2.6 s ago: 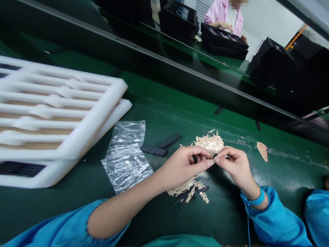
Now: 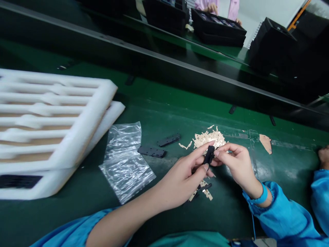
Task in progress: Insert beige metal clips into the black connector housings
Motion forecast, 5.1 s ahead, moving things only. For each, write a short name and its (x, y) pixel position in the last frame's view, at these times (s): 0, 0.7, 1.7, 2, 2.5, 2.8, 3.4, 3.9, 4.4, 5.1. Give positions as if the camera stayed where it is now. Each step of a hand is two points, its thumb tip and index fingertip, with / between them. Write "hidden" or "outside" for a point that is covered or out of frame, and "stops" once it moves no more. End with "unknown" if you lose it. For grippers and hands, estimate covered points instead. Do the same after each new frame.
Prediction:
black connector housing: (209, 156) (210, 156) (212, 156) (212, 155) (212, 155) (212, 155) (211, 155) (215, 159) (217, 161) (219, 161)
left hand: (208, 165)/(214, 143) (207, 166)/(212, 144) (206, 166)/(211, 144) (206, 167)/(212, 144) (207, 166)/(212, 143) (207, 166)/(212, 144) (207, 164)/(212, 143) (212, 166)/(219, 146) (208, 162)/(222, 153) (209, 161)/(219, 160)
right hand: (213, 152)/(216, 156) (210, 155)/(215, 156) (211, 156)/(216, 156) (211, 156)/(217, 156) (210, 158)/(214, 160) (208, 159)/(215, 162) (209, 160)/(214, 159) (213, 154)/(218, 164) (208, 170)/(217, 166) (219, 155)/(223, 159)

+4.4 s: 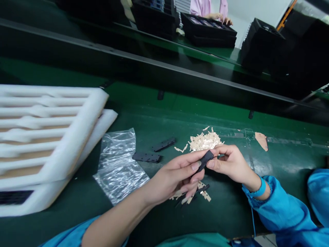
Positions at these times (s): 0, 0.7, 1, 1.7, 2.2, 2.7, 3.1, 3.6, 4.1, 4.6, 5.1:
black connector housing: (204, 161) (206, 162) (207, 175) (205, 165) (202, 158) (221, 118) stops
small beige and black clip: hidden hidden hidden hidden hidden hidden (207, 188) (200, 179) (199, 180) (201, 167) (205, 163)
left hand: (203, 164)/(217, 153) (203, 163)/(214, 161) (205, 173)/(216, 175) (204, 164)/(206, 158) (198, 153)/(201, 145) (201, 195)/(202, 190) (207, 190)/(203, 194) (202, 176)/(188, 186) (201, 181)/(186, 192) (196, 178)/(192, 188) (202, 161)/(201, 168)
right hand: (203, 171)/(212, 167) (214, 155)/(217, 159) (217, 149)/(221, 152) (205, 166)/(209, 158) (213, 152)/(207, 151) (211, 185)/(210, 181) (210, 190)/(212, 188) (204, 186)/(200, 177) (207, 183)/(203, 185) (205, 168)/(205, 173) (208, 166)/(208, 170)

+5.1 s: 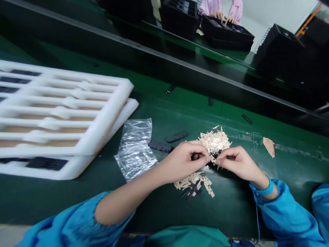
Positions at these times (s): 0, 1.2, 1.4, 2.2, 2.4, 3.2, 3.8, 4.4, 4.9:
small beige and black clip: (213, 160) (214, 156) (215, 155) (214, 156) (214, 157) (213, 157) (215, 157) (213, 155) (211, 153)
left hand: (211, 158)/(209, 164) (208, 156)/(212, 159) (209, 157)/(215, 155) (208, 158)/(213, 160) (206, 158)/(212, 160) (206, 157)/(213, 161) (208, 157)/(213, 160) (209, 157)/(211, 162) (208, 156)/(209, 161)
right hand: (215, 163)/(215, 166) (215, 159)/(215, 163) (217, 159)/(215, 163) (217, 159)/(215, 165) (217, 160)/(213, 166) (216, 159)/(214, 166) (216, 160)/(219, 167) (217, 158)/(213, 160) (219, 150)/(220, 157)

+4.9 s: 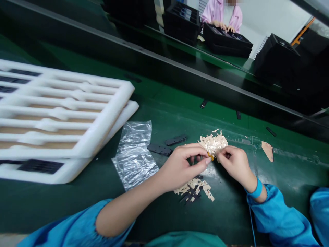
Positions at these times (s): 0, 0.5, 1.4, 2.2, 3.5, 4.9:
black connector housing: (176, 140) (176, 140) (176, 140) (176, 140) (179, 138) (211, 155)
small beige and black clip: (211, 157) (215, 155) (215, 158) (214, 162) (215, 160) (218, 156)
left hand: (208, 160)/(209, 165) (208, 158)/(214, 154) (213, 163)/(214, 164) (217, 164)/(210, 170) (178, 136)/(172, 141) (210, 165)/(213, 151)
right hand: (219, 154)/(219, 160) (216, 160)/(218, 165) (215, 160)/(218, 162) (212, 166)/(214, 167) (214, 161)/(216, 163) (216, 156)/(219, 158)

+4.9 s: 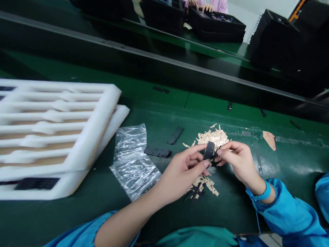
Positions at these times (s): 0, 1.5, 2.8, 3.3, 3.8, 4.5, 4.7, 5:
small beige and black clip: (217, 152) (216, 156) (215, 156) (215, 156) (214, 157) (213, 158) (213, 158) hidden
left hand: (210, 163)/(212, 147) (212, 168)/(213, 150) stops
right hand: (215, 152)/(219, 154) (215, 155)/(219, 158) (215, 157)/(219, 159) (214, 156)/(218, 158) (213, 159)/(217, 161) stops

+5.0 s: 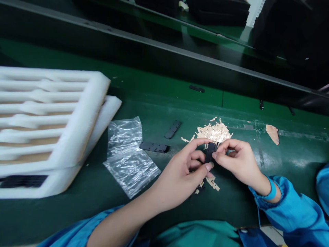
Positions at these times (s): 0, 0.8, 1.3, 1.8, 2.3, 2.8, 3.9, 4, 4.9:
black connector housing: (210, 153) (213, 154) (212, 154) (213, 158) (215, 161) (217, 165) (208, 153) (221, 117) (249, 99)
left hand: (213, 164)/(211, 145) (212, 160)/(214, 142) (212, 156)/(215, 140) (211, 157)/(217, 141) (213, 161)/(218, 146) (213, 165)/(220, 150) (202, 139)/(203, 127) (197, 133)/(195, 118) (210, 178)/(206, 183)
right hand: (213, 155)/(217, 157) (211, 154)/(219, 162) (213, 150)/(216, 158) (219, 149)/(222, 144) (223, 144)/(226, 147) (227, 145)/(230, 147) (211, 152)/(209, 148) (225, 122)/(226, 123) (213, 182)/(216, 181)

